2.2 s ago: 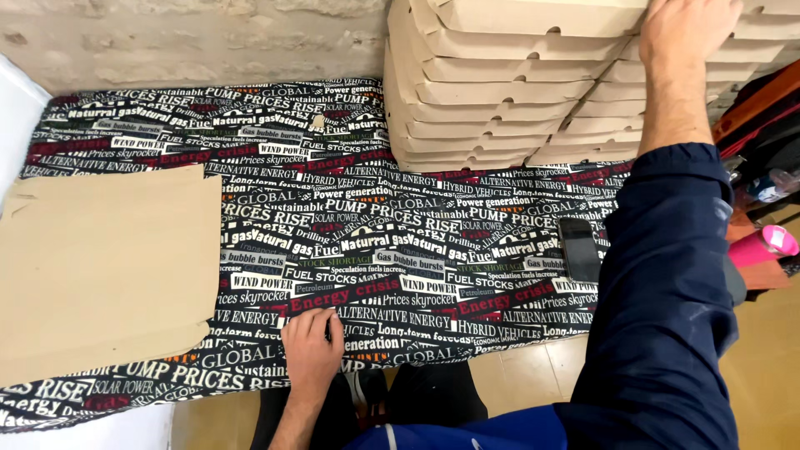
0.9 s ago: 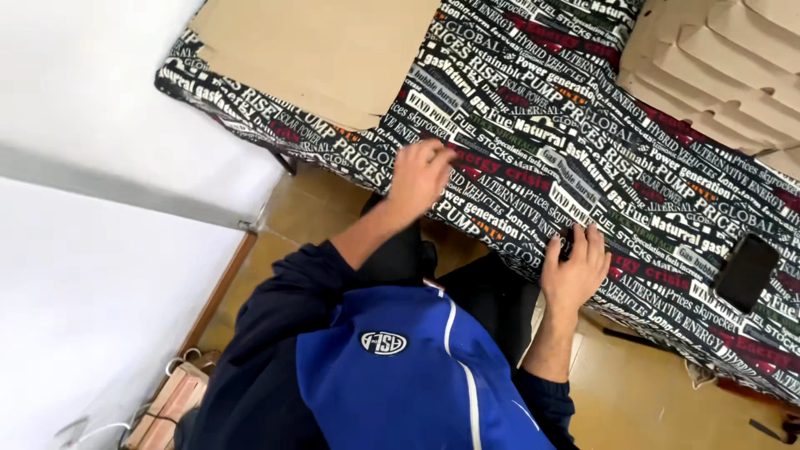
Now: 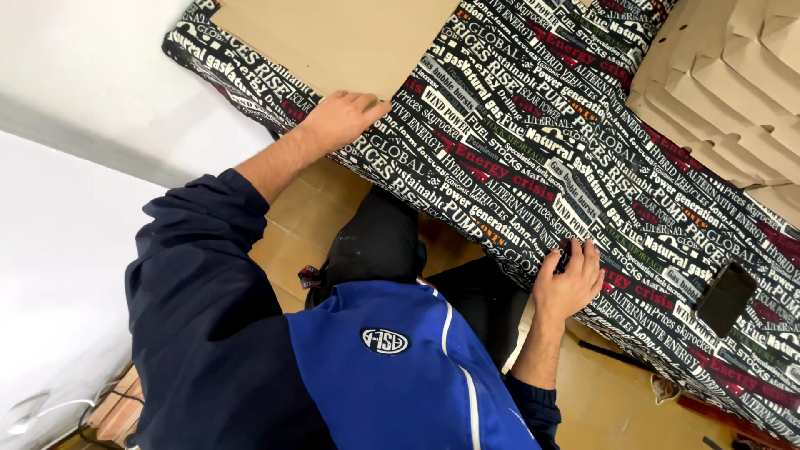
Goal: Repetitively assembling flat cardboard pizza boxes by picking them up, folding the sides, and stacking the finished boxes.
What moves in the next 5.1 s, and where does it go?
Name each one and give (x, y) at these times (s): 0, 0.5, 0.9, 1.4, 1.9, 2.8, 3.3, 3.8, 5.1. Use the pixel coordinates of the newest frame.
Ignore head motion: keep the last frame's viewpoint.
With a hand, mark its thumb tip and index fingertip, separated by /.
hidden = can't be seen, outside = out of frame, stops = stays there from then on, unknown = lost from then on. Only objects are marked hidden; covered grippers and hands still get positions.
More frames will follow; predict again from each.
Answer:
brown cardboard pizza box: (338, 27) (344, 32) (389, 52) (487, 135) (496, 195) (596, 182) stops
left hand: (371, 123)/(384, 105) (352, 92)/(351, 84) (439, 140)/(434, 130) (508, 233)/(510, 230) (458, 285)/(462, 285) (476, 204)/(488, 199) (473, 207)/(478, 196) (477, 218)/(482, 191) (490, 227)/(495, 192)
right hand: (555, 250)/(574, 241) (558, 254)/(575, 242) (555, 254)/(574, 244) (561, 256)/(585, 246) (527, 273)/(539, 259) (540, 247)/(554, 248) (539, 243)/(563, 234) (533, 249)/(564, 234) (532, 250)/(568, 235)

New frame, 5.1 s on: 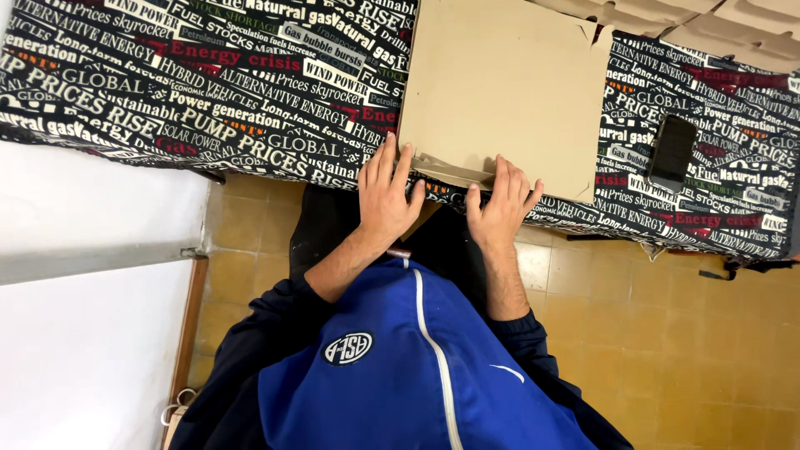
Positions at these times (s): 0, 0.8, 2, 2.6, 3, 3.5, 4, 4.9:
brown cardboard pizza box: (506, 90) (506, 96) (511, 95) (513, 96) (510, 98) (507, 95) (491, 99) (466, 107)
left hand: (420, 180)/(409, 144) (421, 184)/(420, 154) (412, 169)/(413, 162) (425, 175)/(433, 167) (418, 174)/(416, 160) (423, 178)/(418, 155) (396, 161)/(387, 165) (449, 228)/(439, 202)
right hand: (471, 185)/(498, 156) (472, 185)/(499, 156) (473, 182)/(498, 156) (474, 180)/(498, 154) (474, 185)/(488, 164) (448, 169)/(446, 162) (476, 179)/(473, 170) (475, 214)/(474, 206)

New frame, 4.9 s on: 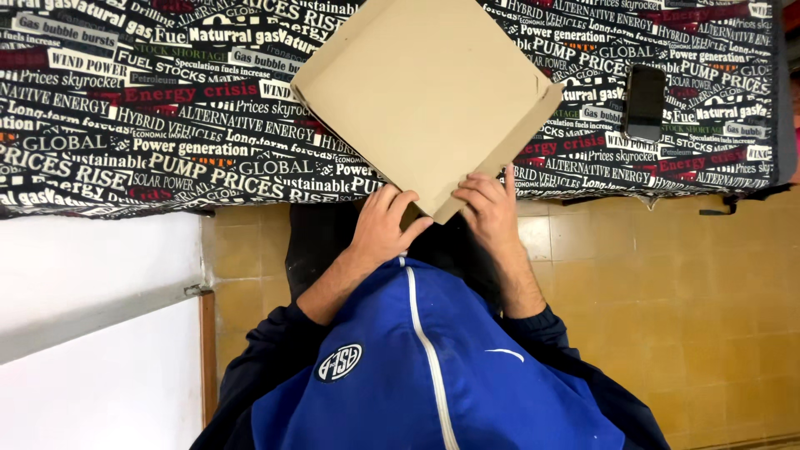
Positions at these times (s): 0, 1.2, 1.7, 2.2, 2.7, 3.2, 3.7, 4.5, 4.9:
brown cardboard pizza box: (425, 98) (404, 91) (405, 93) (404, 90) (408, 93) (414, 96) (444, 107) (472, 93) (492, 88)
left hand: (431, 221)/(417, 197) (362, 185)/(359, 166) (451, 225)/(457, 199) (440, 212)/(450, 199) (447, 228)/(433, 210) (443, 235)/(427, 221) (444, 238)/(428, 219) (404, 198)/(399, 191) (398, 175)/(397, 166)
right hand: (456, 202)/(454, 194) outside outside (720, 231)/(768, 221) (488, 242)/(464, 205) outside (614, 210)/(648, 188) (475, 187)/(485, 179) (477, 179)/(498, 156)

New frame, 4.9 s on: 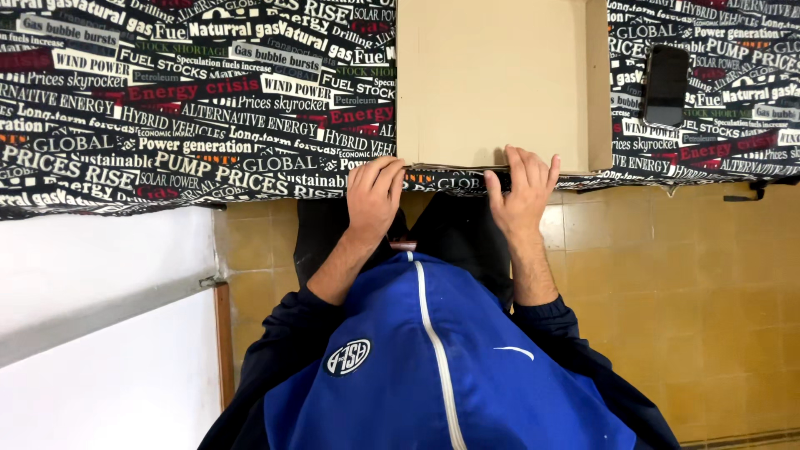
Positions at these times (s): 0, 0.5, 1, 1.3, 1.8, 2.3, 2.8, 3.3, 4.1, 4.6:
brown cardboard pizza box: (500, 75) (499, 79) (504, 84) (506, 84) (512, 84) (512, 83) (508, 80) (515, 79) (570, 93) (537, 99)
left hand: (403, 169)/(401, 160) (409, 183)/(399, 159) (433, 186)/(431, 157) (418, 180)/(417, 160) (426, 169)/(424, 166) (432, 170)/(432, 166) (431, 178)/(432, 159) (427, 178)/(436, 163) (463, 194)/(448, 168) (448, 189)/(443, 169)
right hand: (485, 171)/(507, 147) (489, 169)/(506, 146) (488, 176)/(507, 144) (489, 174)/(507, 145) (489, 172)/(507, 144) (489, 170)/(502, 145) (441, 166)/(431, 154) (494, 128)/(490, 116) (676, 188)/(720, 175) (643, 195)/(668, 173)

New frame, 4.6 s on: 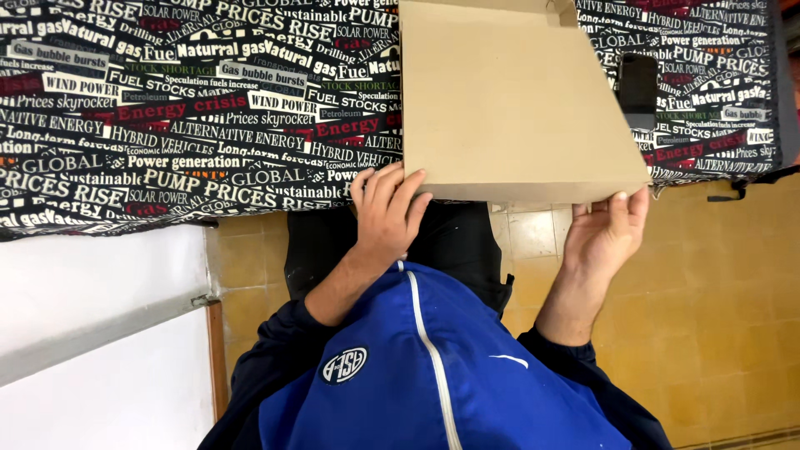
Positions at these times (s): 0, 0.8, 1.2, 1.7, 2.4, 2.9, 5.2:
brown cardboard pizza box: (510, 103) (494, 72) (501, 74) (500, 76) (489, 90) (463, 103) hidden
left hand: (429, 192)/(423, 172) (420, 155)/(415, 141) (419, 145)/(423, 135) (418, 138)/(414, 126) (436, 173)/(420, 150) (411, 221)/(388, 173) (348, 137)/(348, 135)
right hand: (618, 192)/(641, 170) (570, 160)/(588, 143) (568, 161)/(582, 143) (559, 163)/(577, 142) (548, 175)/(576, 155) (558, 157)/(594, 154) unknown

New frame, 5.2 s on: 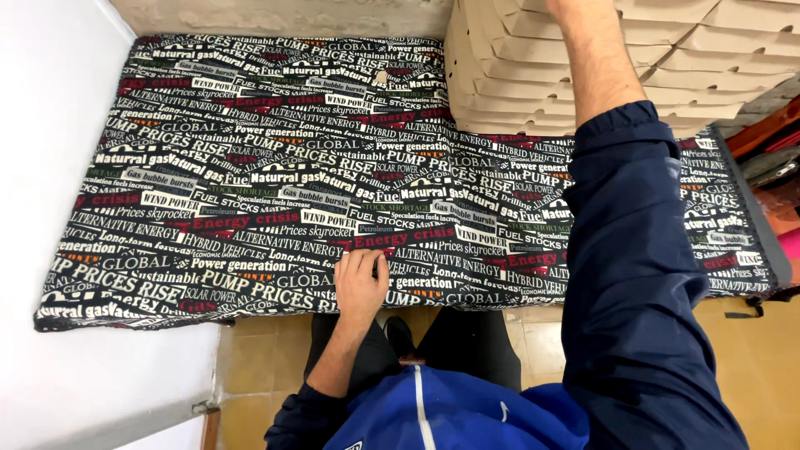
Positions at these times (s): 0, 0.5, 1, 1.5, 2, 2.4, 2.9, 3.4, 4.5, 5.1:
left hand: (381, 257)/(381, 255) (381, 259)/(381, 257) (382, 261)/(382, 257) (381, 259)/(381, 257) (380, 257)/(378, 257) (379, 257)/(376, 257) (443, 266)/(430, 240) (497, 226)/(479, 196) stops

